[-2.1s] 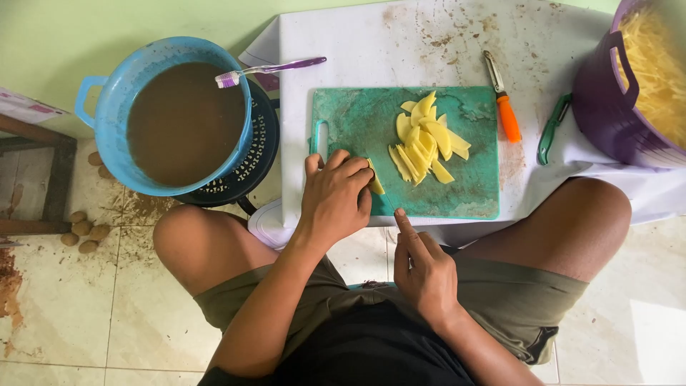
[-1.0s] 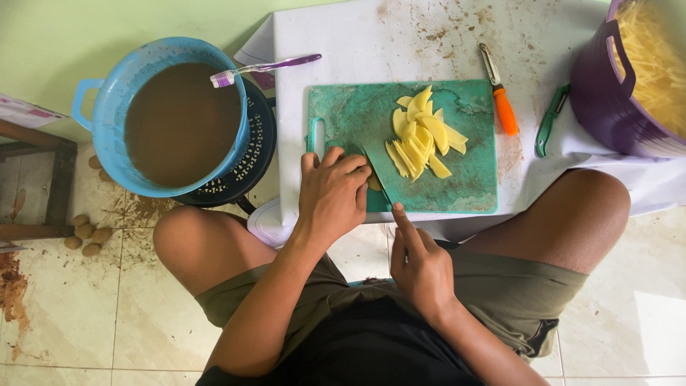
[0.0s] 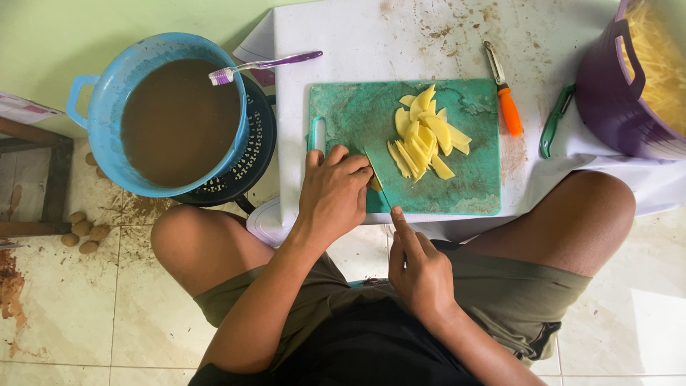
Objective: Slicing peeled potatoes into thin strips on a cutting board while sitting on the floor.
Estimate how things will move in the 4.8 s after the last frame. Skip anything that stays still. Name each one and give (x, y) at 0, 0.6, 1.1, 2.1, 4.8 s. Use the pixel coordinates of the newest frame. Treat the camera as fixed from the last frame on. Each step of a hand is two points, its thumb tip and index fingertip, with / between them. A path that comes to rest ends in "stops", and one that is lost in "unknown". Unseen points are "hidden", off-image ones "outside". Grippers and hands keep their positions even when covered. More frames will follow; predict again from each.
right hand: (402, 240)/(398, 207) (397, 226)/(389, 196) (398, 235)/(390, 203) (399, 240)/(398, 208) (394, 233)/(386, 202)

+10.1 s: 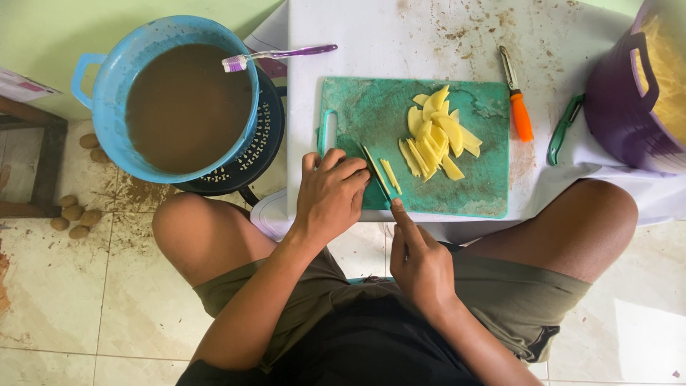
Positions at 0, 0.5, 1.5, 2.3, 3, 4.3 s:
black-handled kitchen knife: (388, 194) (418, 187) (400, 207) (491, 183) (434, 195) (396, 198)
yellow potato slice: hidden hidden hidden hidden (380, 128) (376, 173)
left hand: (364, 177)/(368, 177) (376, 183)/(383, 173) (392, 200)/(406, 171) (441, 127)/(449, 135) (372, 142)/(372, 120) (359, 175)/(368, 176)
right hand: (401, 230)/(391, 198) (430, 222)/(421, 201) (409, 230)/(406, 206) (491, 224)/(495, 201) (442, 229)/(445, 204) (409, 232)/(405, 203)

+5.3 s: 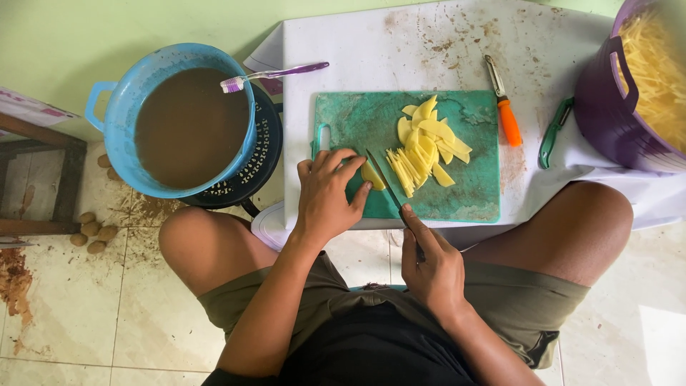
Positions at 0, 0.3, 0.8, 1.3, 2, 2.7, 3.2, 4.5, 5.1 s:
black-handled kitchen knife: (399, 203) (418, 194) (417, 202) (394, 205) (387, 206) (401, 202) (386, 206) (382, 201) (387, 207)
yellow potato slice: hidden (375, 167) (379, 140) (378, 127) stops
left hand: (369, 182)/(365, 164) (370, 174)/(368, 163) (371, 134)/(377, 134) (346, 168)/(346, 162) (361, 184)/(365, 180) (361, 181)/(365, 183) stops
right hand: (411, 231)/(402, 203) (430, 229)/(427, 203) (429, 229)/(427, 207) (408, 239)/(403, 208) (403, 235)/(388, 208) (414, 233)/(403, 207) (402, 235)/(387, 209) (400, 232)/(385, 206) (404, 235)/(390, 210)

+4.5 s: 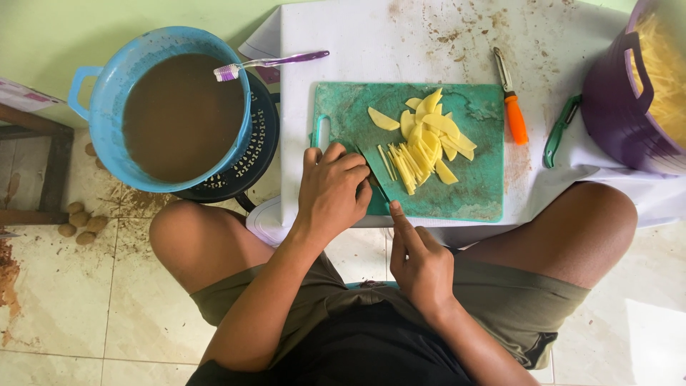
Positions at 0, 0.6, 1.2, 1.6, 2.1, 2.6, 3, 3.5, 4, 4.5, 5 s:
black-handled kitchen knife: (386, 196) (391, 203) (398, 194) (386, 203) (408, 196) (402, 203) (440, 194) (434, 200) (411, 207) (410, 203) (397, 205)
yellow potato slice: (383, 119) (383, 119) (383, 119) (383, 119) (383, 119) (383, 119) (388, 123) (382, 128) (356, 175) (368, 174) (371, 174)
left hand: (363, 178)/(366, 177) (362, 179)/(364, 179) (364, 176)/(365, 178) (361, 179)/(361, 175) (361, 176)/(364, 175) (323, 176)/(333, 160) (368, 136)/(380, 124) (377, 136)/(377, 126) (344, 169)/(358, 173) (360, 159)/(362, 161) (359, 178)/(366, 173)
right hand: (403, 228)/(389, 201) (407, 231)/(394, 205) (411, 226)/(400, 200) (402, 231)/(388, 206) (421, 228)/(409, 202) (420, 233)/(415, 207) (450, 226)/(451, 201) (446, 231)/(447, 208) (423, 232)/(418, 211) (422, 229)/(413, 201) (415, 241)/(407, 211)

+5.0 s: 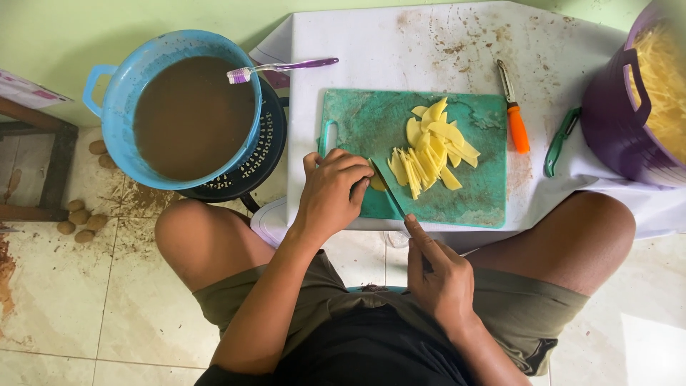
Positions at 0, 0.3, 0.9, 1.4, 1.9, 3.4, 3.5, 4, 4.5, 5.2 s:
black-handled kitchen knife: (401, 210) (399, 207) (394, 202) (407, 198) (394, 205) (389, 194) (396, 196) (391, 202) (398, 201) (399, 197)
right hand: (417, 246)/(410, 216) (414, 238)/(407, 212) (412, 238)/(404, 208) (419, 230)/(409, 204) (409, 234)/(398, 207) (404, 226)/(393, 200) (409, 226)/(400, 199) (406, 232)/(393, 206) (410, 231)/(401, 204) (411, 229)/(401, 202)

